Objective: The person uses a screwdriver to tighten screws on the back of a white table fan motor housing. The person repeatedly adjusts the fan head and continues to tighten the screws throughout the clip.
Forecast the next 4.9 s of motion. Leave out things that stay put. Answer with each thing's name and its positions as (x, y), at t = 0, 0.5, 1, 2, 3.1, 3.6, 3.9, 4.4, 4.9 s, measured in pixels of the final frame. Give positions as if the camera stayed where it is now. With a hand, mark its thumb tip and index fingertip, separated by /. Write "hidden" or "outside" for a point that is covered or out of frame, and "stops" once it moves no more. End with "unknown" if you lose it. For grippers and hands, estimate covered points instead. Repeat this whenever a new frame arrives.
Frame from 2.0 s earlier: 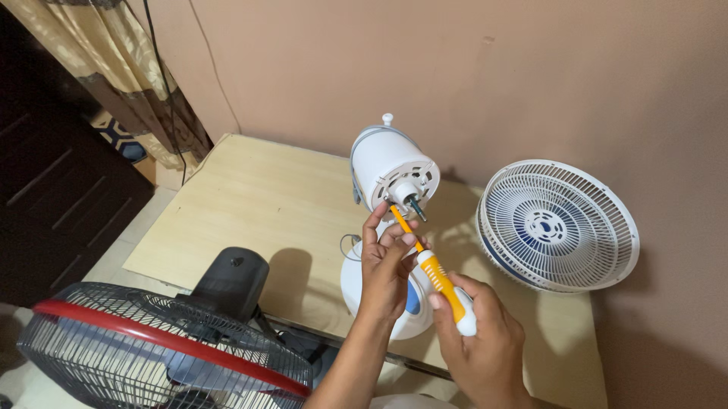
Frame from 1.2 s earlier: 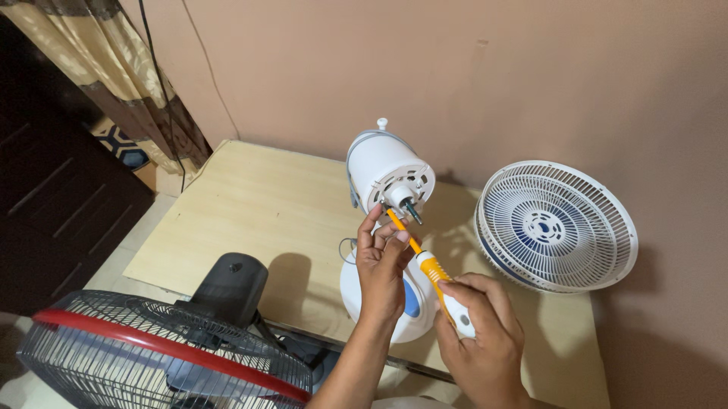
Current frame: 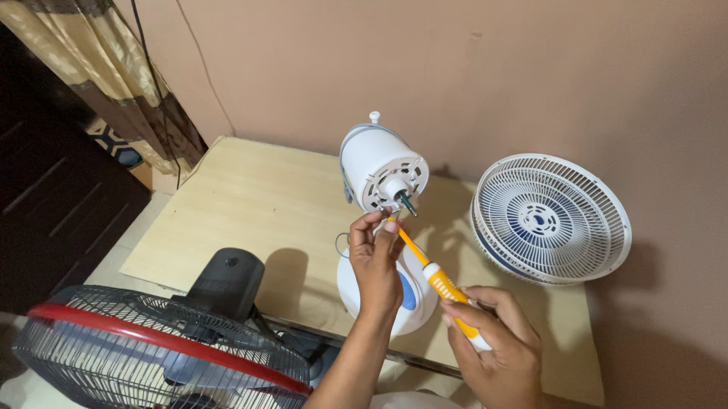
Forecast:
orange and white screwdriver: (435, 274) (526, 322) (663, 387) (612, 393) (471, 256) (461, 244) (456, 239) (468, 217) (473, 215)
small metal screw: (384, 214) hidden hidden (513, 317) hidden hidden hidden (508, 303) (508, 303)
left hand: (388, 226)/(379, 217) (417, 266)/(414, 262) (500, 316)/(500, 317) (508, 329)/(499, 319) (434, 215)/(423, 199) (429, 202)/(423, 189) (422, 205)/(416, 190) (343, 210)/(396, 213) (350, 187)/(390, 187)
right hand: (450, 319)/(449, 300) (560, 365)/(566, 350) outside outside (492, 283)/(478, 258) (476, 270)/(471, 248) (482, 261)/(468, 246) (486, 241)/(472, 227) (485, 235)/(475, 210)

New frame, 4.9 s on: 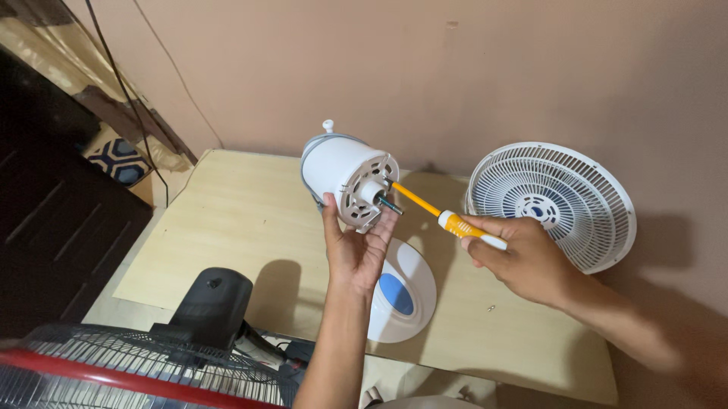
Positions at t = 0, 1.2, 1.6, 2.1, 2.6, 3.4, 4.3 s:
left hand: (324, 200)/(369, 195) (448, 220)/(453, 207) (448, 224)/(450, 208) (452, 229)/(451, 207) (452, 225)/(450, 207) (456, 231)/(442, 205) (449, 230)/(443, 198)
right hand: (461, 243)/(452, 215) (502, 241)/(473, 232) (490, 274)/(480, 235) (498, 264)/(504, 237) (495, 273)/(509, 228) (487, 276)/(508, 228) (494, 254)/(493, 233)

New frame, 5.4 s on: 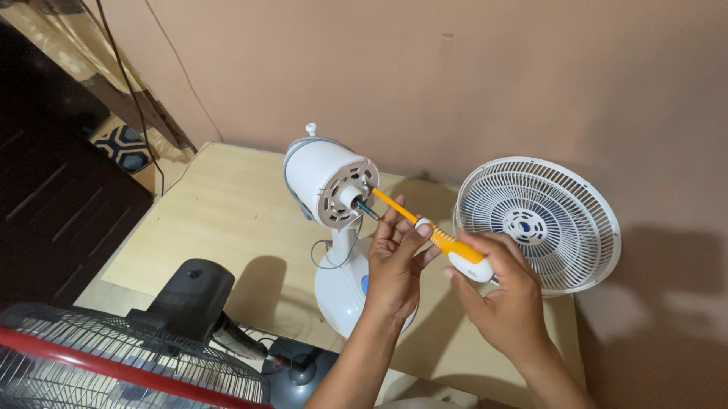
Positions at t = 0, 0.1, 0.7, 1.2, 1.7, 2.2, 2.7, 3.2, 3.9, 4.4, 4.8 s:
left hand: (425, 232)/(402, 198) (422, 234)/(403, 198) (424, 236)/(401, 197) (427, 232)/(401, 201) (423, 236)/(401, 197) (429, 238)/(407, 198) (432, 229)/(400, 196) (423, 224)/(375, 197) (418, 225)/(364, 193) stops
right hand: (450, 273)/(463, 236) (446, 267)/(459, 233) (447, 265)/(451, 248) (453, 274)/(449, 248) (451, 270)/(452, 250) (455, 261)/(478, 220) (455, 263)/(460, 232) (455, 261)/(466, 235) (453, 256)/(468, 230) (448, 258)/(459, 231) (450, 259)/(458, 235)

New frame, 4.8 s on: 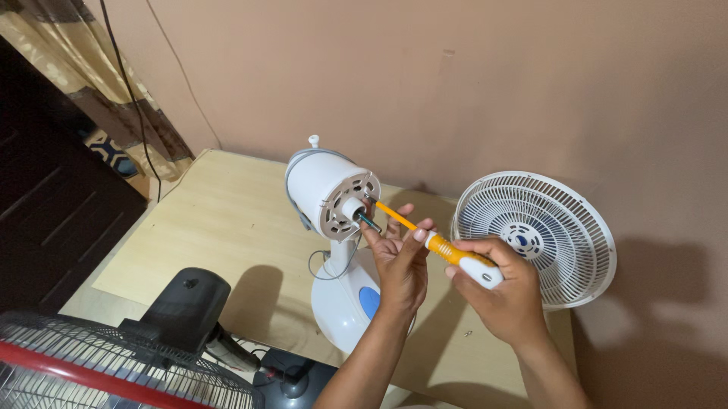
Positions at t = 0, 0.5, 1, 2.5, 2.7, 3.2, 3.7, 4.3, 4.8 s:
orange and white screwdriver: (433, 241) (432, 240) (435, 242) (556, 337) (567, 351) (564, 356) (469, 316) (407, 253) (410, 251)
small metal screw: (371, 200) (371, 200) (373, 202) (466, 329) stops
left hand: (422, 234)/(366, 203) (421, 231)/(364, 201) (421, 231)/(367, 201) (463, 329)/(466, 324) (467, 328)/(469, 326) (460, 324)/(462, 309) (367, 281)/(341, 265) (376, 238)/(313, 191) (375, 236)/(311, 191)
right hand: (452, 272)/(460, 248) (451, 270)/(461, 250) (454, 267)/(458, 248) (583, 364)/(576, 354) (593, 379)/(586, 370) (590, 381)/(581, 374) (500, 351)/(494, 325) (430, 279)/(432, 259) (432, 277)/(434, 258)

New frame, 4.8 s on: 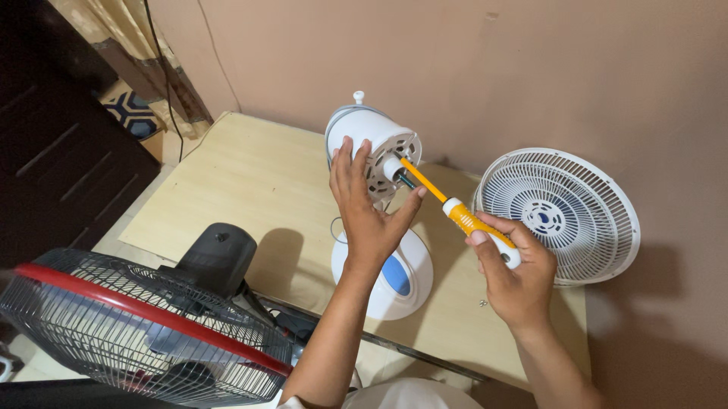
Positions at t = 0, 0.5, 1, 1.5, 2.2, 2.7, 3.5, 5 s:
left hand: (422, 192)/(365, 141) (419, 191)/(364, 140) (416, 192)/(367, 146) (407, 197)/(355, 161) (460, 210)/(458, 188) (456, 199)/(465, 181) (456, 206)/(451, 182) (459, 214)/(444, 175)
right hand: (478, 235)/(479, 217) (474, 234)/(476, 215) (477, 227)/(463, 227) (494, 233)/(451, 201) (466, 252)/(520, 187) (496, 256)/(481, 227) (492, 248)/(511, 209) (480, 242)/(502, 211)

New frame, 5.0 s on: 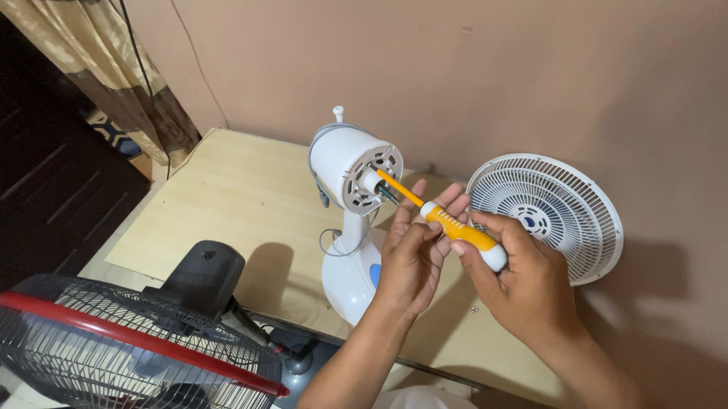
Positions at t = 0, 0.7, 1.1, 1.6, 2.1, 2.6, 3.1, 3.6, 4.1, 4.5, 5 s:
orange and white screwdriver: (433, 212) (433, 211) (431, 215) (434, 213) (436, 210) (435, 212) (433, 206) (430, 206) (432, 208) (458, 221) (543, 292)
small metal screw: (372, 167) (372, 167) (372, 167) (372, 167) (372, 167) (372, 167) (372, 167) (373, 165) (373, 166) (385, 175) (426, 234)
left hand: (438, 222)/(423, 183) (434, 225)/(421, 191) (437, 222)/(425, 191) (440, 217)/(431, 199) (433, 232)/(417, 208) (404, 207)/(372, 172) (400, 204)/(372, 171) (398, 203)/(373, 170) (395, 202)/(373, 170) (397, 205)/(381, 179) (425, 231)/(421, 239)
right hand: (459, 249)/(479, 218) (460, 254)/(479, 216) (451, 260)/(480, 213) (465, 256)/(477, 218) (466, 250)/(479, 212) (449, 248)/(470, 209) (454, 235)/(473, 206) (450, 239)/(473, 209) (454, 244)/(461, 215) (488, 259)/(493, 229) (589, 331)/(592, 302)

